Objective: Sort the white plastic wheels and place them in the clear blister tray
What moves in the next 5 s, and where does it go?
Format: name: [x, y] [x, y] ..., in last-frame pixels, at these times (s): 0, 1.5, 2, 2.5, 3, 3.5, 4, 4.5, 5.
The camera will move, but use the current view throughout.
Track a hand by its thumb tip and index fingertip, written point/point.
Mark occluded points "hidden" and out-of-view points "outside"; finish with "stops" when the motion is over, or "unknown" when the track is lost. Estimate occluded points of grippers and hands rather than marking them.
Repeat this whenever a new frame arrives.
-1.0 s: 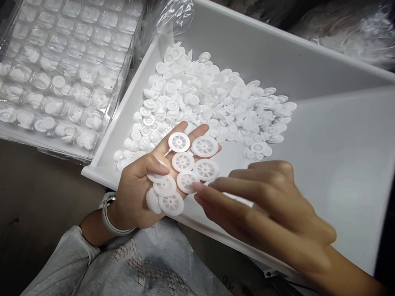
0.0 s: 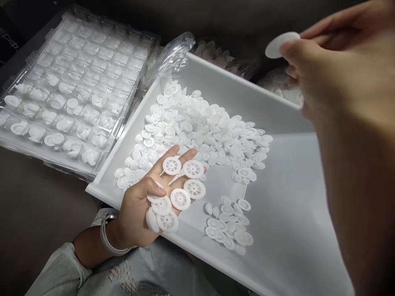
white plastic wheel: hidden [169, 219] [167, 221] [167, 221] [168, 217] [176, 214] [176, 213] [182, 210] [180, 185]
left hand: [169, 184]/[178, 145] [156, 158]/[181, 146] [165, 170]/[183, 147] [167, 177]/[184, 148] [166, 178]/[182, 145] [163, 175]/[176, 142] [159, 174]/[173, 140] [160, 175]/[172, 140] [166, 180]/[178, 144]
right hand: [285, 39]/[276, 43] [181, 200]/[171, 195] [161, 233]/[162, 207] [193, 241]/[180, 232] [190, 245]/[175, 237] [204, 246]/[181, 235] [209, 246]/[184, 234] [208, 234]/[188, 223] unknown

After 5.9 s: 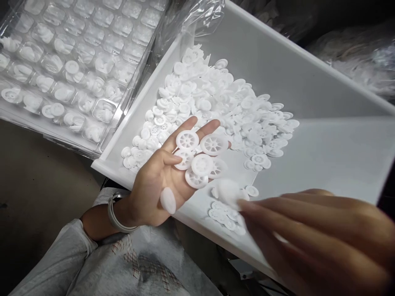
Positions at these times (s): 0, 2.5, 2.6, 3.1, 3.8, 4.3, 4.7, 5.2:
handful of white plastic wheels: [199, 158] [199, 157] [201, 159] [203, 163] [210, 169] [219, 168] stops
white plastic wheel: [168, 201] [276, 205] [266, 213] hidden hidden hidden hidden hidden
white plastic wheel: [202, 165] [201, 165] [203, 167] [207, 171] [249, 165] [231, 135] [233, 136] [227, 137]
left hand: [184, 154]/[196, 116] [175, 147]/[190, 112] [179, 149]/[193, 113] [202, 169]/[199, 116] [208, 166]/[210, 127] [211, 166]/[237, 127] [210, 163]/[240, 125] [207, 161]/[232, 126]

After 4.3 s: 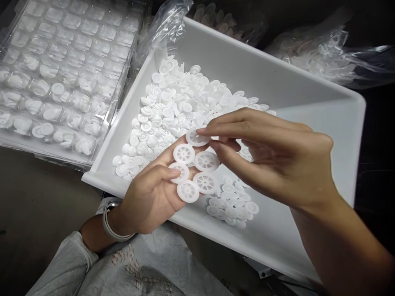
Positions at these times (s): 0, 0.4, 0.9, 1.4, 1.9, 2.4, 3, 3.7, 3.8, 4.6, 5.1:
handful of white plastic wheels: [194, 167] [194, 166] [194, 166] [191, 164] [191, 163] [193, 164] [191, 162] [269, 184] [267, 193] [240, 222] [273, 249]
left hand: [186, 166]/[204, 128] [184, 163]/[205, 127] [183, 162]/[201, 128] [180, 161]/[193, 126] [179, 159]/[188, 126] [180, 161]/[192, 126] [179, 159]/[187, 125] [262, 219]/[255, 159] [352, 290]/[316, 199] [204, 198]/[202, 160] [250, 244]/[234, 184]
right hand: [209, 145]/[195, 138] [211, 145]/[200, 135] [205, 140]/[199, 139] [204, 148]/[205, 129] [208, 151]/[215, 118] [215, 150]/[246, 110] [216, 150]/[239, 119] [321, 174]/[269, 129] [325, 186]/[275, 136] [301, 210]/[295, 172] [367, 256]/[350, 223]

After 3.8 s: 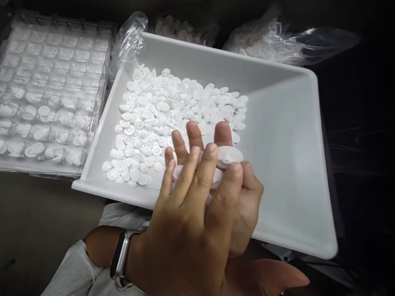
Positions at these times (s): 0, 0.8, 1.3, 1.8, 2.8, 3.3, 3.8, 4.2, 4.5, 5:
handful of white plastic wheels: [211, 168] [206, 198] [228, 214] [252, 235] [233, 220] [262, 245] [297, 258] [273, 223] [246, 211] [243, 207]
white plastic wheel: hidden hidden hidden hidden hidden [284, 197] [303, 198] hidden hidden hidden
left hand: [261, 225]/[245, 166] [174, 184]/[170, 152] [210, 213]/[190, 166] [226, 233]/[224, 190] [209, 214]/[212, 185] unknown
right hand: [243, 154]/[208, 123] [249, 178]/[232, 148] [291, 203]/[269, 178] [278, 248]/[290, 212] [239, 225]/[267, 212] [264, 230]/[255, 219] [289, 238]/[298, 238] [302, 206]/[301, 194] [275, 190]/[270, 180] [268, 187]/[266, 178]

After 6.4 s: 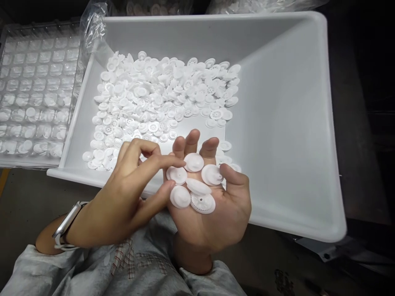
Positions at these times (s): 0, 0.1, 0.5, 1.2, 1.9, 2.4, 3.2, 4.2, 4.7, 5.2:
handful of white plastic wheels: [194, 183] [195, 185] [190, 191] [189, 192] [215, 183] [137, 167] [139, 165] [146, 158] stops
left hand: [169, 187]/[184, 165] [166, 189]/[181, 166] [160, 193]/[181, 180] [154, 195]/[174, 180] [136, 65]/[156, 47] unknown
right hand: [226, 158]/[217, 142] [226, 160]/[218, 142] [225, 167]/[215, 151] [222, 168]/[213, 154] [243, 161]/[233, 138] [135, 170]/[123, 137] [139, 156]/[134, 141] [181, 157]/[156, 150] unknown

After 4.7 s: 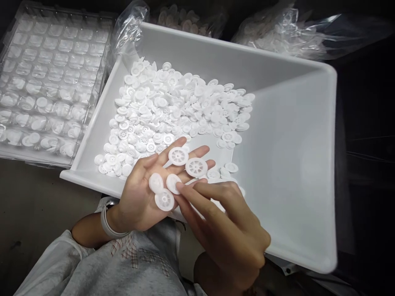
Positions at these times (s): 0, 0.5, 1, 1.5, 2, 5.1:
left hand: [161, 148]/[188, 136] [159, 148]/[184, 136] [165, 170]/[182, 136] [163, 191]/[181, 137] [166, 184]/[180, 133] [162, 179]/[172, 136]

